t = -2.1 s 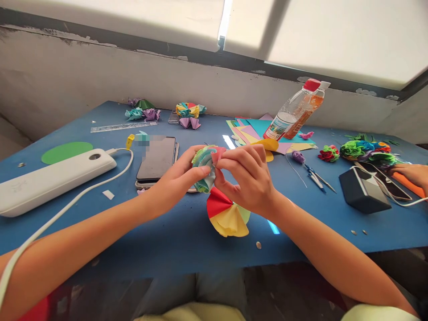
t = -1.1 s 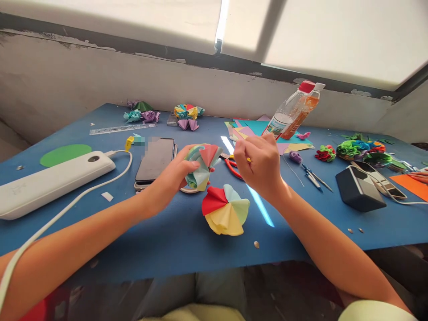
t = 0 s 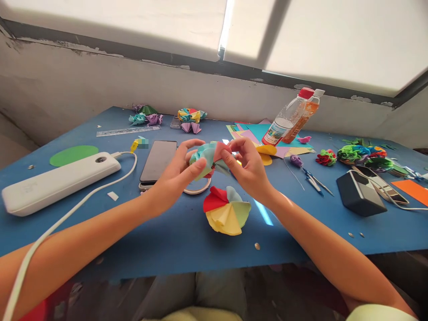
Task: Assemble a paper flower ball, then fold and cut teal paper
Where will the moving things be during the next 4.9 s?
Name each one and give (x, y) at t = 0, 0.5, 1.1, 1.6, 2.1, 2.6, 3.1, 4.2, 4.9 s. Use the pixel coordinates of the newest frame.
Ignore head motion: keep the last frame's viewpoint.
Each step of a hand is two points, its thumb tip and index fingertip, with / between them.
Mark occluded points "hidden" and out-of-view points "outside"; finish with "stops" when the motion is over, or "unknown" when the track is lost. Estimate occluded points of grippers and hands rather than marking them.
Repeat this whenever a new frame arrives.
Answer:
pastel teal, pink and green paper flower cluster: (210, 159) (205, 160) (203, 164) (202, 166) (202, 168) (206, 162) (204, 165) (202, 173) (201, 175)
left hand: (204, 155)/(205, 146) (201, 151)/(199, 145) (206, 163)/(199, 152) (210, 171)/(206, 157) (211, 175)/(209, 163) (212, 170)/(205, 148) (213, 169)/(207, 154) (211, 185)/(212, 145) (212, 184)/(216, 142)
right hand: (222, 153)/(227, 152) (218, 163)/(218, 140) (213, 169)/(216, 151) (215, 169)/(217, 154) (214, 172)/(218, 158) (218, 168)/(222, 154) (215, 169)/(216, 157) (221, 175)/(216, 167) (219, 181)/(211, 173)

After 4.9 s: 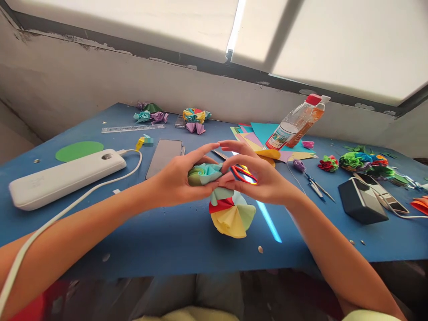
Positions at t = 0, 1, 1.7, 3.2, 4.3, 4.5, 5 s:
pastel teal, pink and green paper flower cluster: (209, 177) (209, 181) (206, 172) (200, 168) (207, 172) (208, 173) (199, 166)
left hand: (219, 187)/(225, 144) (215, 187)/(220, 147) (216, 179)/(208, 158) (208, 170)/(200, 149) (209, 172)/(215, 164) (209, 179)/(219, 173) (197, 208)/(222, 208)
right hand: (226, 184)/(219, 175) (223, 187)/(218, 181) (254, 151)/(250, 152) (253, 157)/(251, 159) (271, 156)/(268, 157) (294, 163)/(295, 164) (307, 169)/(309, 172)

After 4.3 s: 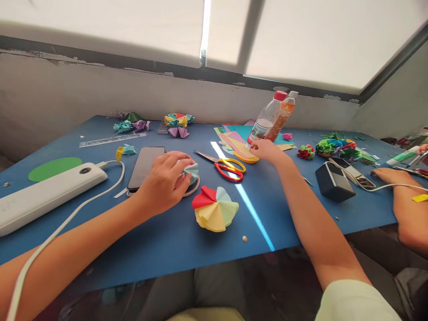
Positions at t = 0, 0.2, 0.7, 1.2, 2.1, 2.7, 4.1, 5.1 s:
pastel teal, pink and green paper flower cluster: (189, 174) (190, 175) (181, 169) (181, 169) (181, 169) (177, 174) (186, 180) (185, 173)
red, yellow and green paper flower cluster: (215, 208) (215, 208) (215, 208) (215, 208) (206, 188) (202, 167) (206, 163) (211, 158)
left hand: (189, 174)/(195, 165) (189, 180)/(199, 173) (179, 209)/(202, 205) (188, 223)/(210, 213) (186, 193)/(192, 188) (164, 163)/(170, 155) (187, 187)/(179, 160) (185, 182)/(177, 158)
right hand: (252, 151)/(250, 152) (274, 156)/(275, 156) (287, 160)/(289, 162) (279, 157)/(280, 158) (219, 151)/(203, 168) (204, 157)/(199, 165) (212, 148)/(195, 151) (222, 141)/(206, 141)

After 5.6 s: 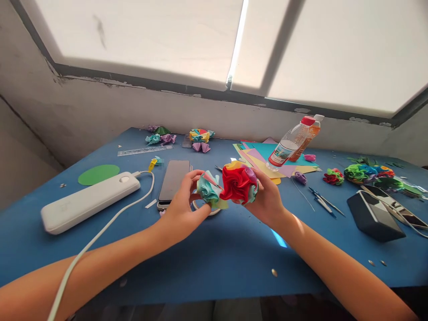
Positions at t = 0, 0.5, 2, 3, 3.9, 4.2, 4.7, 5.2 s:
pastel teal, pink and green paper flower cluster: (211, 190) (215, 209) (214, 196) (211, 192) (215, 192) (217, 195) (212, 197) (213, 193)
red, yellow and green paper flower cluster: (239, 184) (238, 194) (232, 187) (231, 190) (225, 210) (228, 214) (231, 212) (233, 210)
left hand: (215, 203)/(208, 174) (226, 211)/(219, 184) (218, 191)/(213, 181) (218, 202)/(210, 177) (231, 221)/(218, 177) (226, 216)/(224, 185) (218, 213)/(220, 186) (225, 222)/(219, 176)
right hand: (249, 167)/(235, 168) (243, 172)/(234, 178) (232, 194)/(234, 166) (231, 200)/(227, 176) (219, 232)/(228, 195) (228, 242)/(226, 199) (225, 240)/(244, 184) (219, 230)/(232, 195)

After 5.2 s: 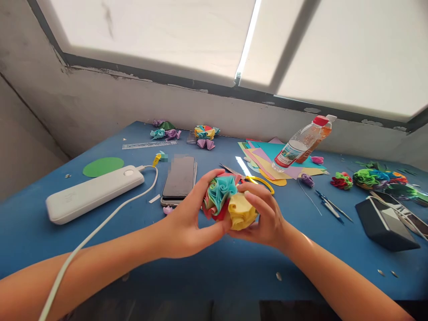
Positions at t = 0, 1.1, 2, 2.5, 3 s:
pastel teal, pink and green paper flower cluster: (220, 192) (217, 185) (213, 180) (215, 167) (216, 167)
red, yellow and green paper flower cluster: (241, 210) (234, 204) (234, 190) (230, 186) (228, 189)
left hand: (232, 222)/(227, 174) (229, 204)/(228, 181) (224, 203)/(215, 163) (211, 191)/(204, 148) (221, 194)/(219, 166)
right hand: (224, 230)/(242, 195) (224, 221)/(242, 191) (256, 188)/(239, 172) (254, 183)/(240, 174) (261, 184)/(246, 176)

